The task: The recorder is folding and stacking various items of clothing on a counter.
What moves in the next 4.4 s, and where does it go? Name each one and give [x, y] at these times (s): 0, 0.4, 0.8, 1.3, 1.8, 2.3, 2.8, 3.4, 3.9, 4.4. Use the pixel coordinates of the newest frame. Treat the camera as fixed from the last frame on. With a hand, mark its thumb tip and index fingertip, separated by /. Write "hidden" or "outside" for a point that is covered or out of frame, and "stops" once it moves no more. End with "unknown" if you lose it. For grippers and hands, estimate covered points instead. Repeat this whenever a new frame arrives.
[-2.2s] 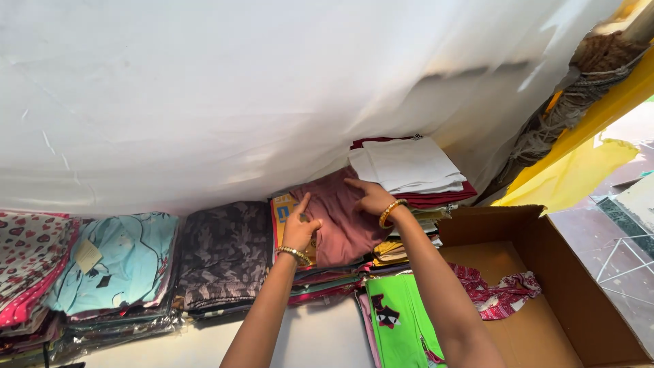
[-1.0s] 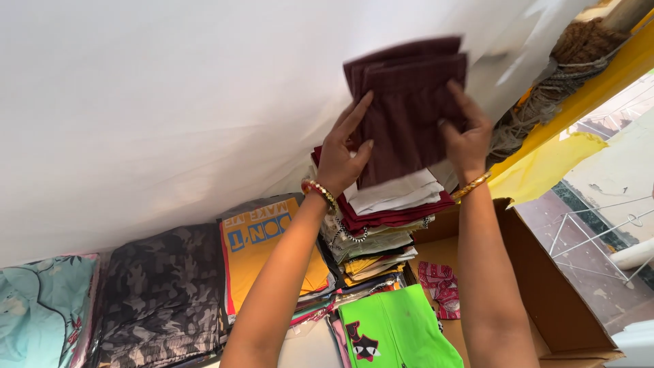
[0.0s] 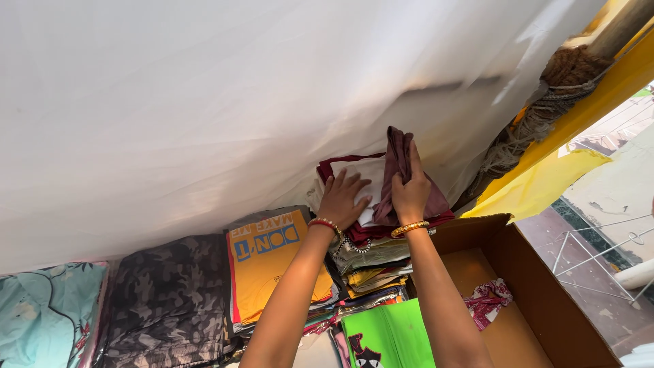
folded maroon garment: [409, 184] [397, 182] [390, 190] [385, 190] [383, 173] stops
left hand: [367, 191]/[365, 175] [348, 190]/[358, 188] [379, 184]/[379, 161] [381, 190]/[367, 163] outside outside outside outside outside outside
right hand: [400, 173]/[415, 138] [359, 190]/[367, 167] [388, 175]/[380, 157] [382, 179]/[377, 157] [367, 330]/[362, 326] outside outside outside outside outside

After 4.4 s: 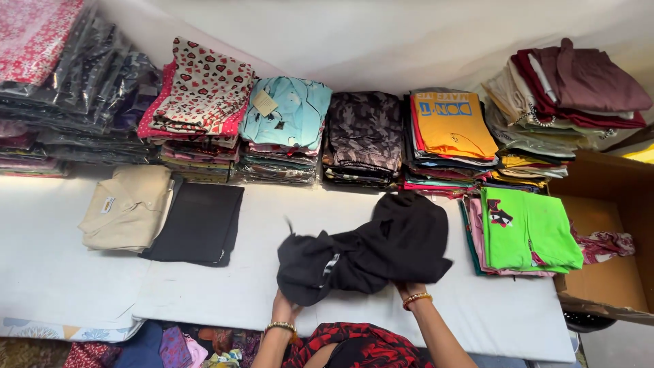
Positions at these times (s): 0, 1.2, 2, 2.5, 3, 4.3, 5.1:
black T-shirt with white lettering: [365, 250] [359, 245] [372, 250] [358, 263] [355, 243] [353, 254] [349, 247]
left hand: [288, 284]/[289, 278] [330, 310]/[318, 275] [256, 266]/[260, 254] [273, 292]/[257, 274] [252, 230]/[244, 224] [260, 292]/[283, 273] [248, 253]/[245, 259]
right hand: [408, 261]/[404, 255] [400, 271]/[397, 235] [485, 271]/[474, 267] [428, 308]/[421, 277] [470, 241]/[472, 235] [463, 300]/[465, 297] [463, 269]/[470, 276]

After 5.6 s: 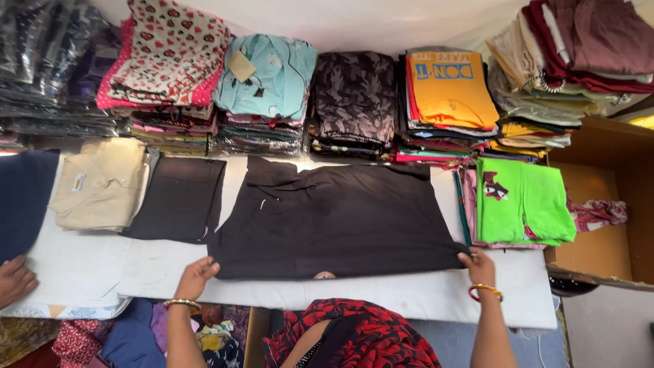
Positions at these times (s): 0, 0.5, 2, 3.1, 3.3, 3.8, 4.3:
left hand: [219, 264]/[220, 260] [223, 293]/[215, 288] [259, 260]/[244, 250] [296, 257]/[289, 238] [275, 228]/[265, 213] [270, 179]/[252, 165] [267, 167]/[263, 163]
right hand: [459, 254]/[464, 250] [447, 274]/[458, 269] [456, 274]/[470, 264] [408, 243]/[410, 226] [410, 224]/[411, 210] [402, 180]/[395, 165] [430, 180]/[427, 177]

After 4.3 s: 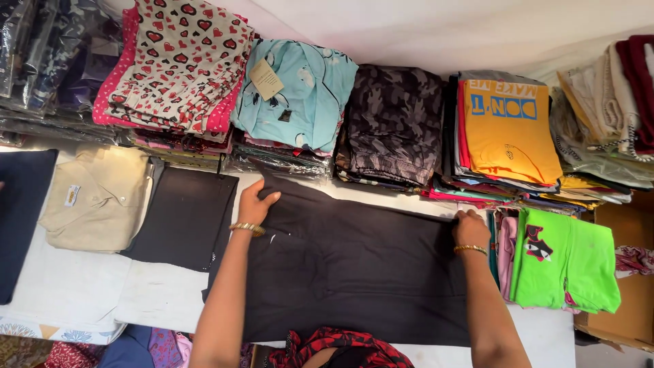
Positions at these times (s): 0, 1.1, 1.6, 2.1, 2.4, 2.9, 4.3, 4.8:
black T-shirt with white lettering: [356, 268] [346, 288] [352, 260] [357, 259] [347, 259] [351, 257] stops
left hand: [280, 195]/[276, 188] [252, 252]/[248, 230] [254, 217]/[249, 204] [290, 267]/[295, 242] [271, 296]/[286, 283] [255, 292]/[262, 289] [276, 218]/[260, 202] [325, 273]/[327, 249]
right hand: [460, 222]/[456, 218] [451, 254]/[444, 235] [471, 246]/[479, 233] [416, 285]/[425, 262] [428, 290]/[440, 272] [434, 290]/[442, 273] [337, 316]/[328, 304] [466, 285]/[481, 280]

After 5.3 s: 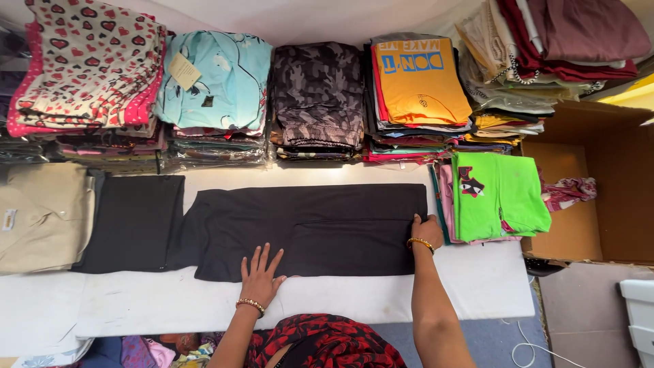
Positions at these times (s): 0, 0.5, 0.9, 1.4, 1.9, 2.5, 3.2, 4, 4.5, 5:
black T-shirt with white lettering: [309, 231] [301, 232] [277, 236] [282, 233] [325, 228] [324, 231] [322, 235] [327, 238] stops
left hand: [284, 277]/[281, 250] [283, 272]/[278, 255] [270, 273]/[269, 261] [202, 277]/[191, 278] [224, 268]/[205, 259] [237, 260]/[230, 253] [246, 265]/[241, 253] [254, 263]/[249, 259] [263, 259]/[254, 260] [257, 273]/[247, 257]
right hand: [416, 215]/[429, 218] [388, 208]/[397, 206] [312, 239]/[318, 224] [348, 224]/[358, 220] [402, 217]/[413, 200] [249, 244]/[249, 230] [262, 216]/[258, 213] [272, 205]/[268, 199] [274, 205]/[271, 198] [264, 217]/[259, 209]

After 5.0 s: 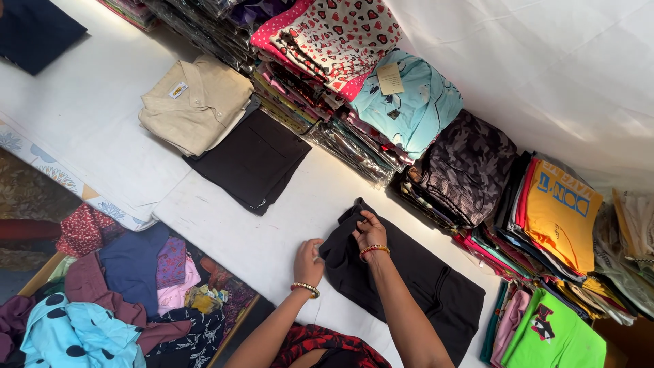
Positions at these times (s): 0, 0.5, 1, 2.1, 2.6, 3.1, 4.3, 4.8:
black T-shirt with white lettering: [405, 278] [405, 273] [399, 275] [393, 274] [394, 278] [394, 274] [387, 275] [392, 269]
left hand: [319, 258]/[321, 239] [335, 233]/[325, 236] [319, 238]/[308, 225] [332, 253]/[338, 248] [339, 280]/[347, 269] [337, 278]/[346, 276] [344, 261]/[348, 254] [365, 263]/[375, 243]
right hand: [358, 221]/[361, 212] [348, 247]/[358, 222] [331, 279]/[341, 245] [379, 303]/[384, 290] [360, 306]/[365, 289] [368, 297]/[368, 291] [374, 288]/[381, 280] [364, 280]/[375, 260]

